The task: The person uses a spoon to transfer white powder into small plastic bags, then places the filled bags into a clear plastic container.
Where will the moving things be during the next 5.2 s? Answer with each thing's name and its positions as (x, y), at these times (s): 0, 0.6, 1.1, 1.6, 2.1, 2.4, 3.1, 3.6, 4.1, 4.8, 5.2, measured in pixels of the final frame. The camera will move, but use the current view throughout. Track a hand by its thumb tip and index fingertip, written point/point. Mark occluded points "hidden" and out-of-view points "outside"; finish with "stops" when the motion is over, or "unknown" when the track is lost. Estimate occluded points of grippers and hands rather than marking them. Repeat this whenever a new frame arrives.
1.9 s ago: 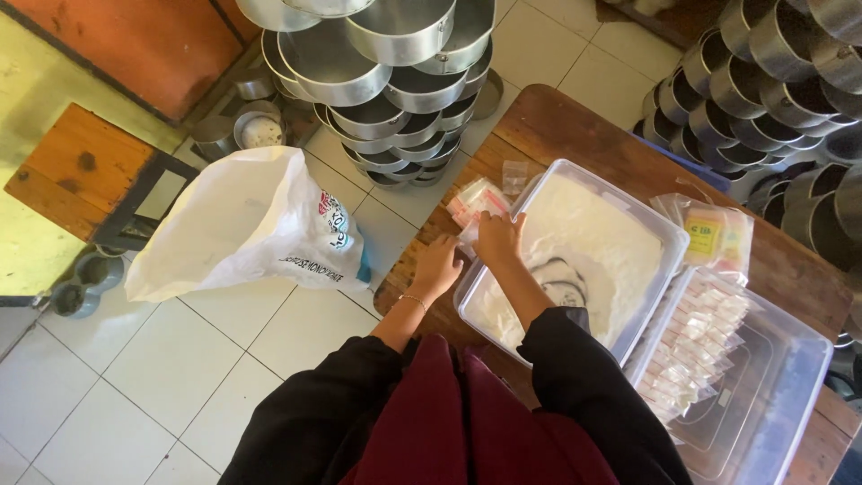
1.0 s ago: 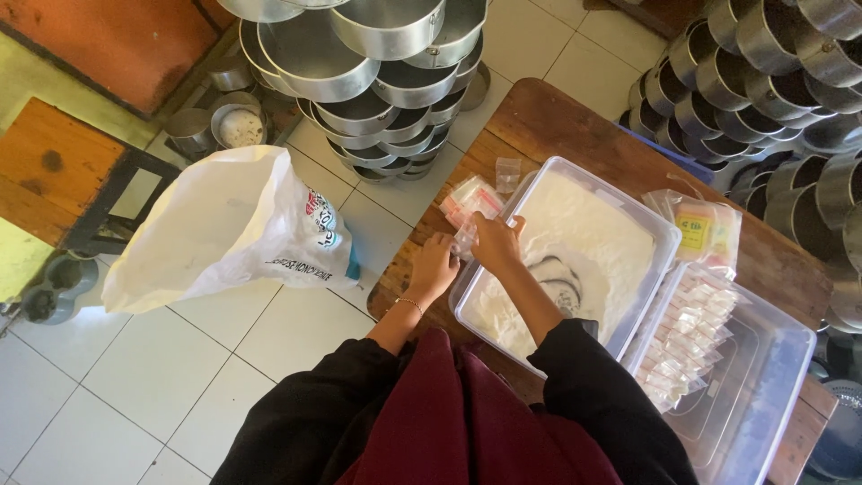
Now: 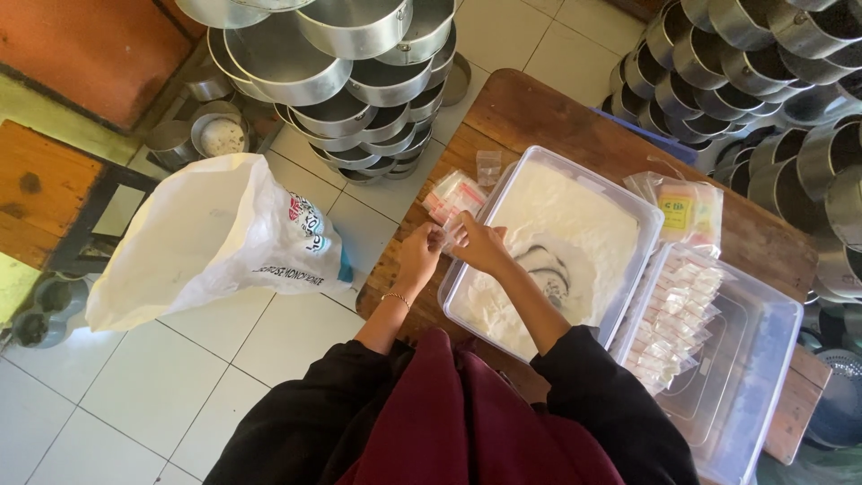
metal spoon: hidden hidden (547, 352) (547, 352) (547, 352) (547, 352) (564, 327) (570, 316) (572, 284) (540, 300) (568, 327)
small clear zip bag: (450, 236) (460, 234) (527, 285) (558, 313) (565, 317) (571, 321) (528, 291) (498, 285) (486, 283) (482, 282) (501, 288)
left hand: (445, 242)/(443, 236) (442, 234)/(439, 224) (536, 286)/(526, 279) (557, 310)/(554, 308) (564, 316)/(563, 306) (571, 316)/(576, 311) (529, 288)/(533, 285) (500, 282)/(501, 276) (486, 277)/(487, 274) (486, 280)/(480, 273) (504, 285)/(501, 281)
right hand: (454, 250)/(456, 229) (471, 237)/(469, 233) (528, 287)/(531, 283) (560, 313)/(560, 312) (566, 316)/(569, 318) (576, 321)/(579, 320) (582, 359)/(583, 352) (589, 323)/(589, 317) (608, 291)/(598, 285) (572, 297)/(555, 293) (614, 336)/(599, 331)

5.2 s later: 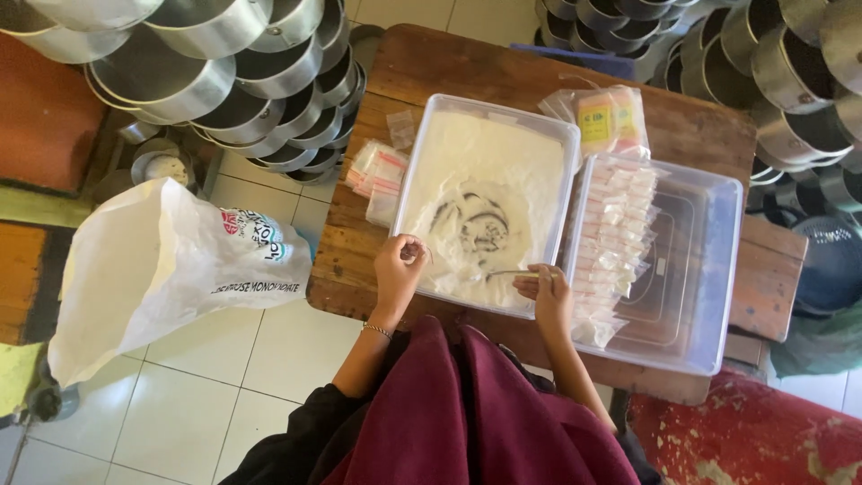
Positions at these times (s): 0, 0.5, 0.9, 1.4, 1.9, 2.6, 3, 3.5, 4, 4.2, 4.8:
metal spoon: (506, 273) (520, 291) (520, 291) (508, 263) (491, 252) (470, 241) (477, 236) (499, 233) (493, 272) (489, 279) (511, 286)
small clear zip bag: (422, 252) (442, 259) (440, 261) (444, 264) (449, 256) (465, 244) (470, 240) (460, 238) (425, 237) (423, 238) (442, 244)
left hand: (424, 248)/(419, 245) (444, 256)/(440, 254) (439, 261)/(436, 258) (446, 262)/(440, 259) (450, 253)/(446, 253) (469, 243)/(466, 237) (478, 242)/(475, 233) (460, 230)/(453, 235) (424, 228)/(419, 226) (425, 232)/(420, 227) (441, 239)/(439, 236)
right hand: (547, 270)/(534, 269) (560, 289)/(547, 287) (561, 287)/(547, 286) (558, 255)/(542, 254) (520, 234)/(509, 238) (482, 235)/(484, 229) (488, 234)/(491, 227) (521, 233)/(511, 229) (515, 259)/(506, 261) (515, 267)/(502, 269) (550, 283)/(536, 281)

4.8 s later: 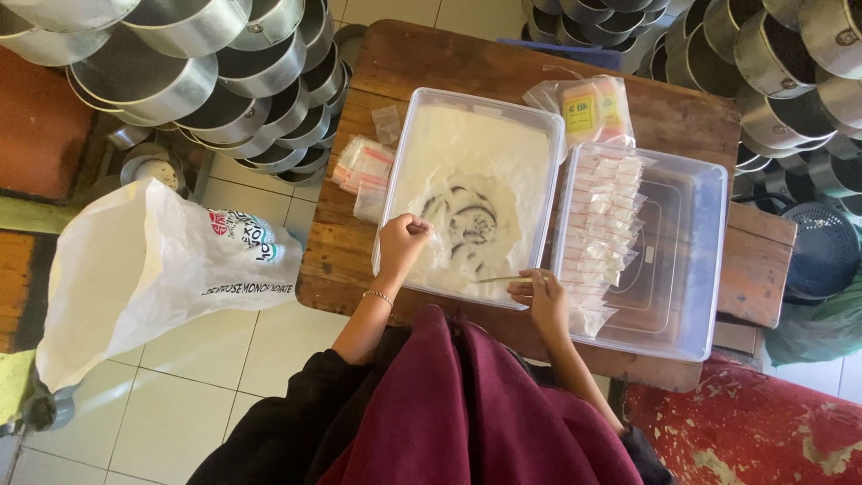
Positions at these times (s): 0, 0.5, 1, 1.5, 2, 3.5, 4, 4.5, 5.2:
metal spoon: (501, 279) (509, 278) (512, 272) (500, 230) (485, 220) (489, 267) (487, 282) stops
small clear zip bag: (431, 238) (437, 239) (437, 243) (446, 242) (456, 238) (449, 229) (469, 246) (463, 253) (461, 258)
left hand: (431, 233)/(428, 230) (435, 236)/(435, 232) (438, 236)/(436, 235) (445, 235)/(443, 237) (451, 237)/(451, 236) (447, 221)/(439, 223) (462, 235)/(459, 237) (464, 240)/(465, 236) (464, 241)/(465, 241)
right hand: (540, 274)/(526, 273) (548, 271)/(533, 271) (559, 263)/(544, 264) (547, 215)/(530, 219) (511, 203)/(501, 210) (482, 295)/(489, 293) (475, 257)/(487, 237) (475, 240)/(477, 239) (467, 245)/(471, 249)

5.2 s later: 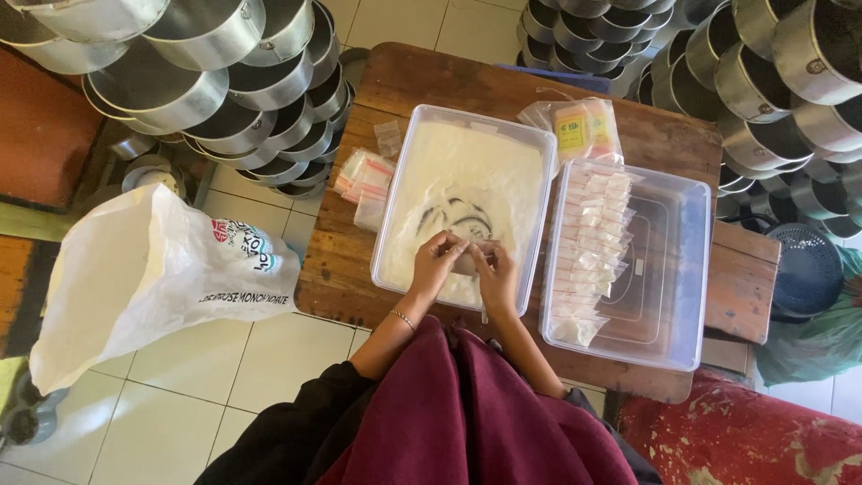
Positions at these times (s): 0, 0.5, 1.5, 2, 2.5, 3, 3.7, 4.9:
small clear zip bag: (466, 257) (471, 259) (593, 281) (635, 291) (609, 284) (606, 273) hidden hidden
left hand: (469, 242)/(470, 242) (468, 241)/(467, 241) (583, 277)/(586, 271) (602, 288)/(609, 282) (593, 280)/(603, 278) (579, 264)/(587, 261) (435, 209)/(436, 201) (361, 226)/(353, 217)
right hand: (471, 246)/(475, 251) (466, 258)/(477, 248) (593, 283)/(600, 284) (629, 288)/(635, 288) (604, 286)/(610, 283) (624, 269)/(646, 262) (457, 218)/(453, 205) (376, 211)/(367, 198)

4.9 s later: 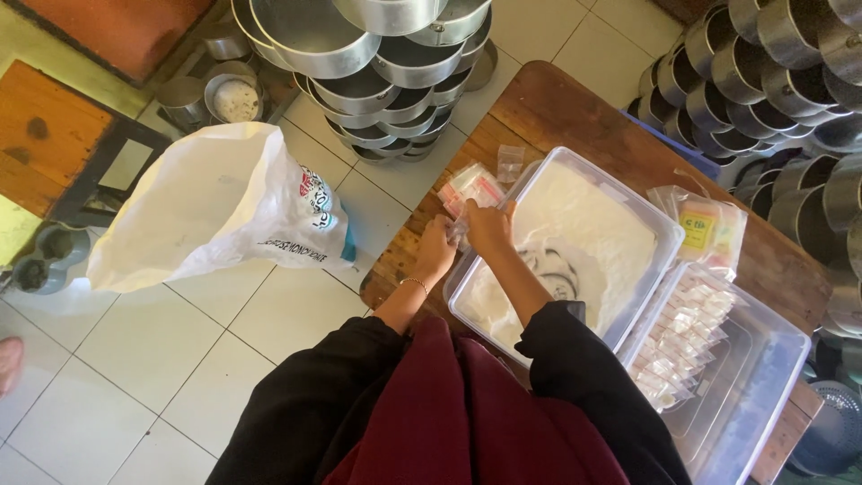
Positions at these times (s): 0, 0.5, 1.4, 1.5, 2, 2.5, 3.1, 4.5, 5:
metal spoon: (563, 352) (563, 352) (563, 352) (563, 352) (563, 352) (563, 352) (563, 352) (563, 352) (576, 334)
small clear zip bag: (459, 232) (470, 229) (530, 264) (540, 271) (556, 290) (554, 309) (561, 321) (531, 299) (498, 286)
left hand: (458, 240)/(453, 229) (468, 236)/(472, 227) (540, 271)/(535, 251) (551, 285)/(548, 265) (557, 293)/(555, 292) (556, 310)/(555, 309) (556, 319)/(559, 307) (532, 300)/(534, 301) (504, 286)/(504, 285)
right hand: (475, 230)/(472, 214) (476, 233)/(479, 221) (547, 258)/(547, 256) (549, 264)/(548, 265) (559, 291)/(560, 287) (561, 309)/(566, 307) (576, 326)/(586, 325) (570, 361)/(562, 354) (567, 348)/(571, 341)

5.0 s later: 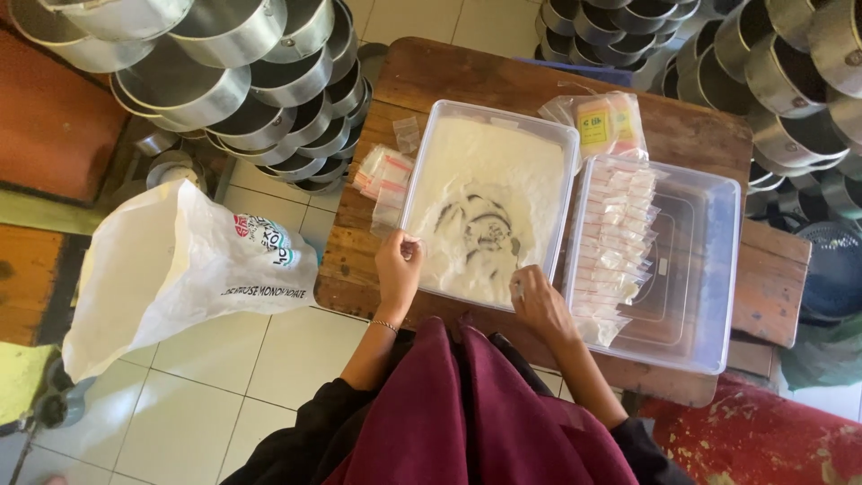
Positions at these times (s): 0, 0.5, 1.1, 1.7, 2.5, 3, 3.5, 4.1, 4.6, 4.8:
metal spoon: (517, 269) (469, 269) (507, 284) (512, 281) (485, 242) (469, 231) (446, 222) (465, 269) (496, 269) (502, 277)
small clear zip bag: (412, 248) (401, 249) (421, 248) (429, 252) (448, 251) (460, 241) (456, 231) (421, 227) (421, 230) (427, 231)
left hand: (418, 246)/(416, 244) (405, 246)/(401, 244) (425, 246)/(420, 244) (433, 250)/(429, 249) (448, 249)/(444, 250) (454, 232)/(451, 240) (455, 225)/(452, 232) (420, 222)/(415, 222) (423, 227)/(418, 228) (428, 229)/(424, 229)
right hand: (511, 284)/(515, 277) (498, 262)/(485, 265) (542, 278)/(529, 282) (549, 273)/(535, 277) (515, 226)/(505, 233) (480, 218)/(481, 223) (466, 215)/(469, 223) (497, 254)/(481, 264) (533, 252)/(515, 267) (537, 257)/(521, 275)

